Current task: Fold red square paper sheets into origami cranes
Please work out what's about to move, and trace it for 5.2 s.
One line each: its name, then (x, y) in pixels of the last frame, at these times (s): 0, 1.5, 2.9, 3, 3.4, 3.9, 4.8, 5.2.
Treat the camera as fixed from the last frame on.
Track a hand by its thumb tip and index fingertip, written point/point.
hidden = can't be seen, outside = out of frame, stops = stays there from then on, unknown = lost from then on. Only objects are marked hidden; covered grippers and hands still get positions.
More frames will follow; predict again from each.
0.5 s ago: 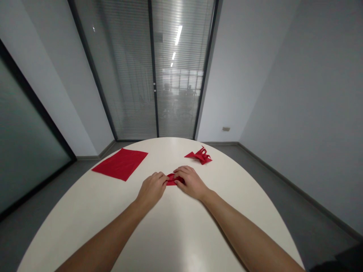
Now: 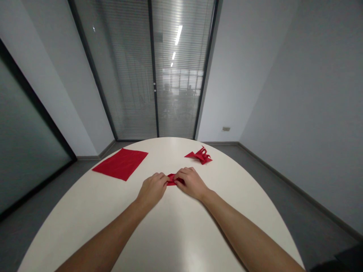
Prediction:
red paper origami crane: (171, 180) (173, 182) (173, 183) (174, 181) (175, 177) (177, 174) (173, 175) (175, 181)
left hand: (166, 182)/(169, 182) (167, 184)/(171, 179) (168, 185)/(171, 186) (171, 186)/(175, 186) (172, 189)/(175, 184) (169, 190)/(176, 183) stops
right hand: (176, 182)/(175, 181) (178, 181)/(175, 180) (174, 183)/(172, 180) (175, 181)/(172, 178) (174, 186)/(173, 171) (172, 189)/(171, 173) (176, 187)/(170, 175) (180, 183)/(173, 174)

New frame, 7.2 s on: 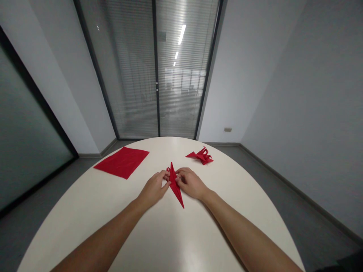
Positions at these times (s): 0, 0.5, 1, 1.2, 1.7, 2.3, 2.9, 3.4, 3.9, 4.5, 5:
left hand: (169, 182)/(171, 177) (169, 182)/(171, 165) (171, 183)/(174, 183) (171, 183)/(174, 180) (171, 182)/(174, 180) (169, 180)/(172, 182) (167, 177)/(170, 176) (170, 176)/(171, 172) (170, 175)/(170, 174) (171, 178)/(172, 179) (174, 181)/(172, 179)
right hand: (177, 178)/(176, 183) (178, 178)/(178, 180) (177, 180)/(175, 179) (178, 183)/(174, 179) (179, 180)/(173, 178) (179, 179)/(173, 177) (178, 175)/(175, 175) (175, 175)/(172, 175) stops

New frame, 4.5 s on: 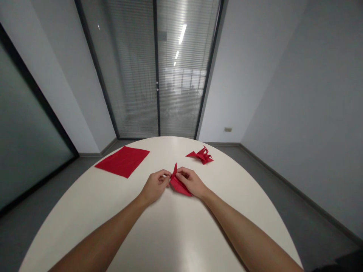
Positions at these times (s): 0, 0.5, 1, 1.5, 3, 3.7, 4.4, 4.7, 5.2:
red paper origami crane: (178, 184) (180, 185) (175, 177) (176, 175) (177, 169) (173, 168) (173, 169) (173, 169) (173, 172)
left hand: (171, 177)/(173, 178) (174, 181)/(172, 179) (169, 176)/(168, 176) (169, 176)/(168, 174) (175, 178)/(174, 176) (172, 175)/(175, 176) (172, 175)/(169, 169) stops
right hand: (176, 174)/(174, 176) (176, 175)/(171, 176) (176, 178)/(175, 172) (178, 175)/(178, 166) (175, 175)/(177, 174) (175, 175)/(174, 175) (175, 176)/(177, 167) (176, 175)/(177, 164) (176, 175)/(176, 174)

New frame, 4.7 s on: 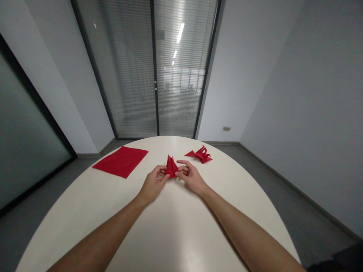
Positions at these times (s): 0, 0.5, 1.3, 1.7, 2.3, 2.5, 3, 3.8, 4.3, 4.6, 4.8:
red paper origami crane: (171, 168) (172, 172) (171, 173) (171, 174) (173, 172) (172, 178) stops
left hand: (170, 175)/(168, 170) (169, 175)/(166, 169) (168, 174)/(168, 173) (169, 175)/(167, 173) (166, 174)/(169, 173) (164, 178)/(169, 177) (168, 179)/(170, 182) (166, 179)/(171, 175) stops
right hand: (175, 175)/(176, 163) (174, 174)/(175, 174) (177, 175)/(176, 174) (174, 176)/(176, 171) (177, 171)/(175, 170) (177, 176)/(174, 175) (179, 179)/(175, 179) (177, 179)/(172, 177) (178, 181)/(171, 177) (178, 178)/(172, 177) (179, 181)/(173, 177)

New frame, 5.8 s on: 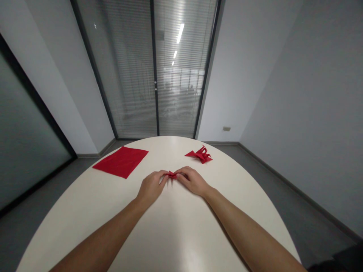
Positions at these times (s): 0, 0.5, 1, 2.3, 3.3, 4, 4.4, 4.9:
right hand: (177, 175)/(173, 175) (176, 174)/(174, 174) (177, 172)/(175, 173) (181, 171)/(174, 163) (179, 172)/(179, 172) (179, 170)/(177, 168) (179, 172)/(176, 171) (177, 176)/(172, 174)

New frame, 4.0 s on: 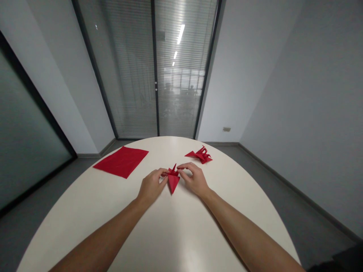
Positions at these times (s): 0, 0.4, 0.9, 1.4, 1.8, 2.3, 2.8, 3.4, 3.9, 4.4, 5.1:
red paper origami crane: (173, 180) (173, 180) (173, 180) (173, 181) (169, 174) (172, 174) (171, 176) (211, 158) (210, 165) stops
left hand: (167, 177)/(169, 174) (167, 178)/(170, 175) (167, 178)/(169, 175) (168, 178)/(171, 175) (163, 172)/(163, 166) (167, 173)/(164, 167) (167, 175)/(164, 169) (167, 182)/(168, 177) stops
right hand: (179, 170)/(177, 169) (179, 172)/(175, 171) (177, 176)/(172, 174) (177, 175)/(176, 171) (181, 177)/(176, 165) (176, 173)/(177, 164) (174, 181)/(175, 168) (214, 162)/(221, 154) (212, 171)/(219, 166) (208, 171)/(213, 171) (208, 168)/(215, 169)

